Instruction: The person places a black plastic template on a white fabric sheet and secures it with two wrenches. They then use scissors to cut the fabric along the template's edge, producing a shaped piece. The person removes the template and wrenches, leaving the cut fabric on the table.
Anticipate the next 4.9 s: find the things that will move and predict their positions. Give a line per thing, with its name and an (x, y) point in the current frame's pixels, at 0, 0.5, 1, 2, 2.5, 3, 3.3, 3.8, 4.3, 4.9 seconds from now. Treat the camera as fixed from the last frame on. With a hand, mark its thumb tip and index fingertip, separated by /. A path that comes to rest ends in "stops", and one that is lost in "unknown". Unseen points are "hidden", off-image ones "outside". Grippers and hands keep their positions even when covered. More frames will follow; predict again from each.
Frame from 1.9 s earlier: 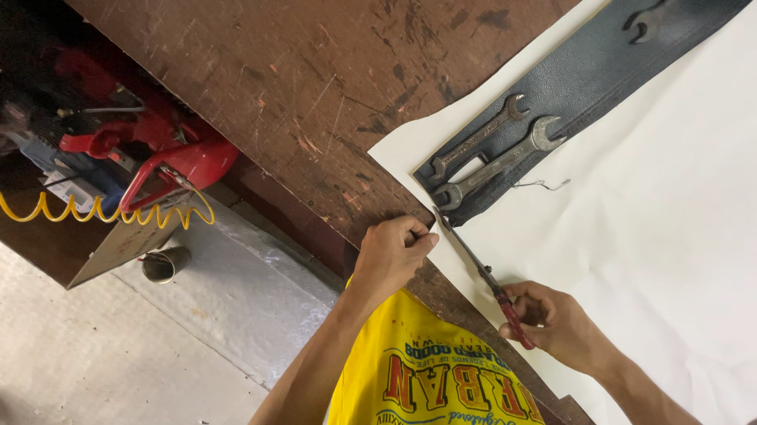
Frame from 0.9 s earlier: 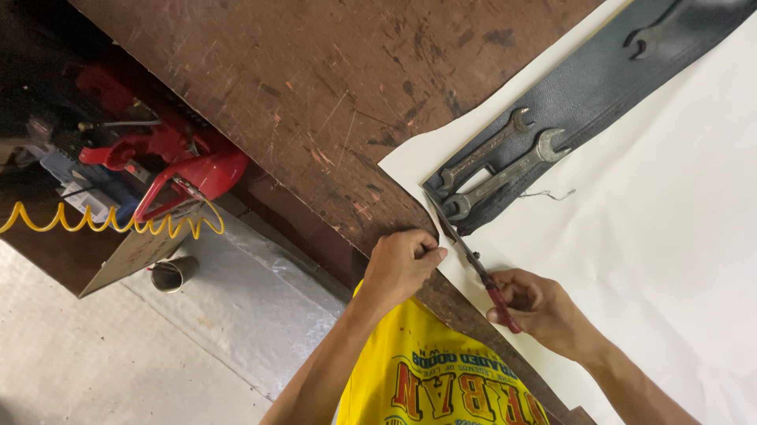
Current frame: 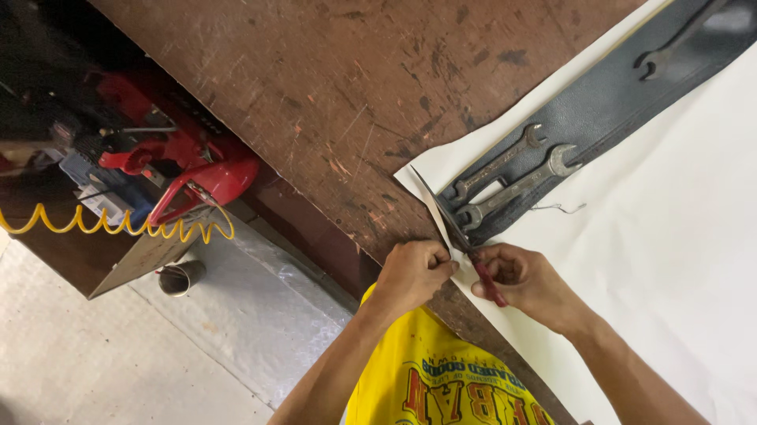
red-handled scissors: (459, 236) (454, 233) (478, 262) (362, 275) (375, 246) (374, 245) (373, 244) (368, 234) stops
short curled white fabric scrap: (458, 266) (453, 258) (468, 310) (464, 332) stops
left hand: (456, 265)/(446, 270) (454, 269)/(444, 272) (471, 372)/(462, 356) (422, 184)/(411, 182) (415, 183)/(401, 186) stops
right hand: (475, 292)/(474, 267) (463, 281)/(465, 265) (474, 334)/(474, 286) (324, 307)/(340, 289) (332, 270)/(352, 261) (331, 268)/(352, 259) (328, 269)/(352, 259) (323, 257)/(344, 248) stops

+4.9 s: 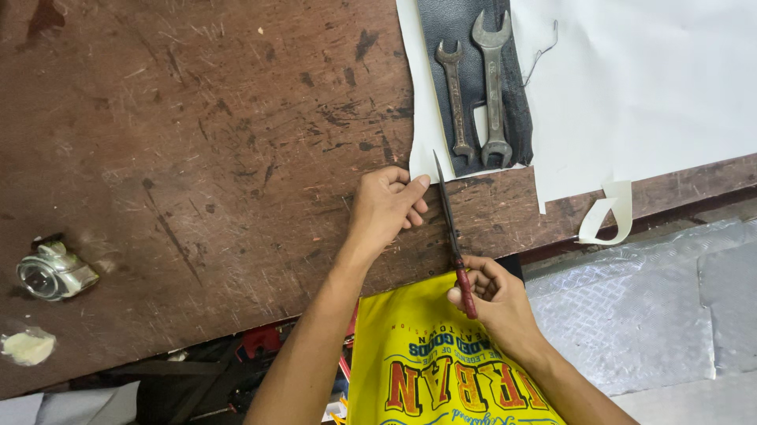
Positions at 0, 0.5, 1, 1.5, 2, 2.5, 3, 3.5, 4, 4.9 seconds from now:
red-handled scissors: (453, 238) (455, 242) (494, 237) (519, 228) (452, 242) (452, 231) (451, 233) (451, 231) (450, 233) (445, 209)
right hand: (451, 294)/(457, 265) (454, 297)/(458, 268) (516, 282)/(506, 262) (550, 271)/(544, 245) (457, 299)/(457, 271) (454, 288)/(455, 261) (452, 290)/(453, 261) (453, 289)/(454, 261) (453, 291)/(454, 264) (447, 268)/(448, 242)

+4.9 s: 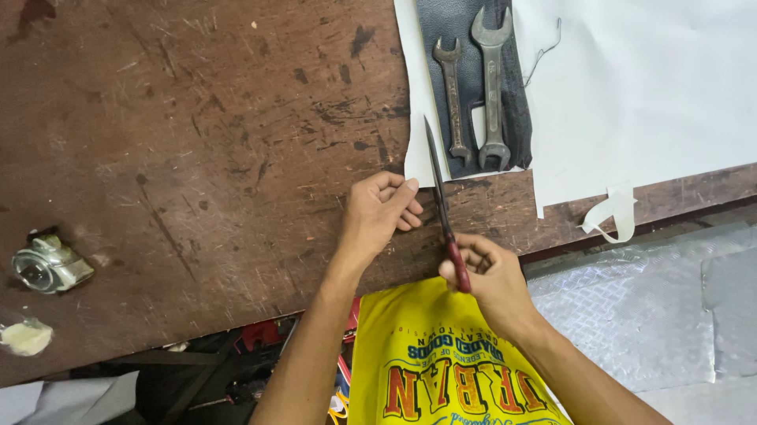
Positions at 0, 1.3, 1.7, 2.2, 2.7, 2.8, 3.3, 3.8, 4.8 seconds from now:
red-handled scissors: (442, 208) (436, 147) (437, 145) (429, 125) (419, 94) (418, 95) (416, 72) (412, 50) (408, 29)
long thin white fabric strip: (418, 153) (419, 155) (418, 156) (415, 152) (413, 149) (413, 153) (415, 164) (416, 165) (418, 178)
left hand: (412, 183)/(416, 193) (415, 191)/(418, 201) (418, 194)/(421, 203) (416, 195)/(420, 204) (414, 198)/(417, 206) (413, 200)/(417, 207) (415, 204)/(418, 214) (417, 208)/(420, 219) (420, 224)/(423, 236)
right hand: (444, 268)/(445, 241) (437, 206)/(438, 188) (437, 199)/(438, 181) (427, 180)/(432, 162) (415, 151)/(421, 137) (414, 152)/(420, 138) (407, 127)/(416, 117) (403, 106)/(413, 98) (397, 86)/(410, 78)

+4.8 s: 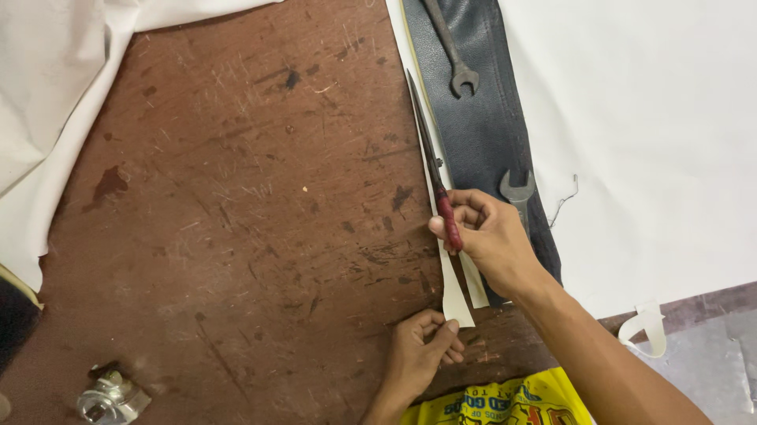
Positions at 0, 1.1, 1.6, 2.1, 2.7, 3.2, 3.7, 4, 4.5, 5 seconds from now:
red-handled scissors: (434, 169) (428, 132) (425, 105) (419, 86) (417, 92) (417, 98) (415, 91) (413, 93) stops
large white fabric sheet: (645, 148) (645, 148) (645, 148) (645, 148) (645, 148) (612, 70) (610, 73) (623, 68) stops
long thin white fabric strip: (452, 289) (454, 290) (454, 286) (454, 289) (435, 270) stops
left hand: (454, 323)/(457, 331) (457, 329)/(460, 340) (460, 329)/(461, 339) (457, 327)/(458, 340) (350, 86)/(350, 54) outside outside outside outside outside
right hand: (431, 223)/(437, 203) (421, 184)/(428, 171) (418, 159)/(426, 148) (411, 140)/(420, 129) (409, 144)/(419, 136) (409, 151)/(420, 145) (408, 146)/(418, 139) (404, 147)/(416, 135) (402, 147)/(412, 137) (399, 147)/(410, 136)

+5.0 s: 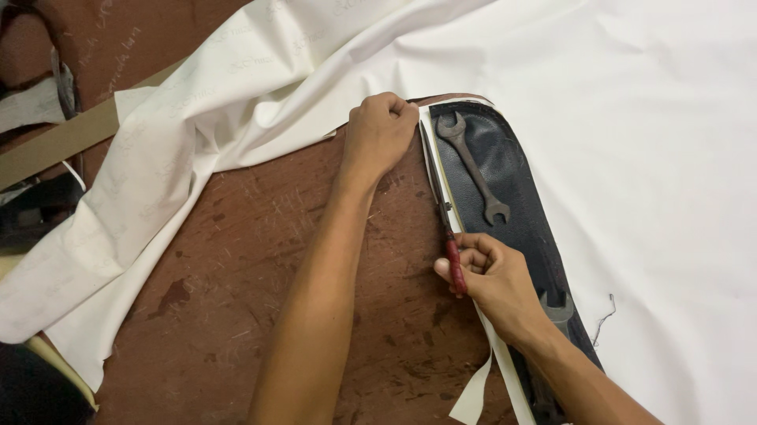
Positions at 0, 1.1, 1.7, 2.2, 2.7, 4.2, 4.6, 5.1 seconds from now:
red-handled scissors: (444, 211) (441, 193) (576, 281) outside (746, 151) outside stops
large silver wrench: (558, 314) (558, 314) (558, 314) (558, 314) (558, 314) (568, 326) (305, 352) (219, 378)
medium dark wrench: (473, 169) (473, 169) (473, 169) (473, 169) (473, 169) (473, 169) (473, 169) (466, 145)
long thin white fabric strip: (478, 385) (478, 385) (461, 346) hidden hidden hidden hidden hidden
left hand: (411, 111)/(410, 121) (411, 111)/(411, 122) (408, 390)/(421, 361) outside outside/(692, 415) (545, 356)/(535, 320) (325, 335)/(328, 329) (418, 340)/(390, 312)
right hand: (437, 264)/(446, 248) (433, 242)/(442, 230) (569, 321)/(565, 279) outside outside (556, 328)/(565, 326) (512, 290)/(514, 275) (480, 159)/(506, 147)

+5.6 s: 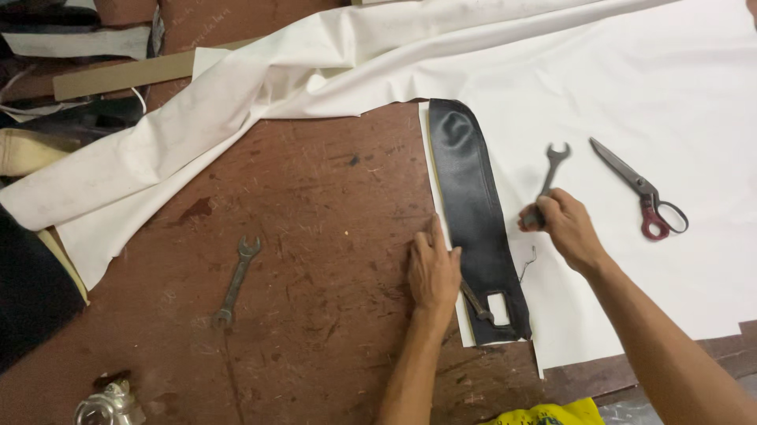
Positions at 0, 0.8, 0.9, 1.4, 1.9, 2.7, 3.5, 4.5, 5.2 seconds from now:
small dark wrench: (470, 295) (256, 308) (255, 315) (245, 312) stops
medium dark wrench: (548, 183) (219, 331) stops
black template panel: (475, 218) (475, 218) (475, 218) (478, 212) (480, 214) (360, 286) (374, 386) (361, 256) (433, 234)
shaped white fabric piece: (438, 207) (438, 207) (438, 207) (438, 207) (453, 220) (309, 305) (364, 247) (406, 261) (406, 261)
left hand: (462, 250)/(436, 215) (264, 324)/(250, 321) (283, 327)/(260, 317) (339, 299)/(324, 283) (483, 262)/(460, 251) (269, 336)/(266, 335) (314, 198)/(326, 191) (371, 322)/(341, 309) (429, 327)/(411, 302)
right hand: (542, 197)/(531, 208) (377, 316)/(359, 282) (409, 281)/(399, 249) (498, 228)/(516, 224) (503, 248)/(513, 246) (373, 353)/(353, 316) (450, 264)/(431, 264) (460, 284)/(469, 254) (438, 198)/(436, 182)

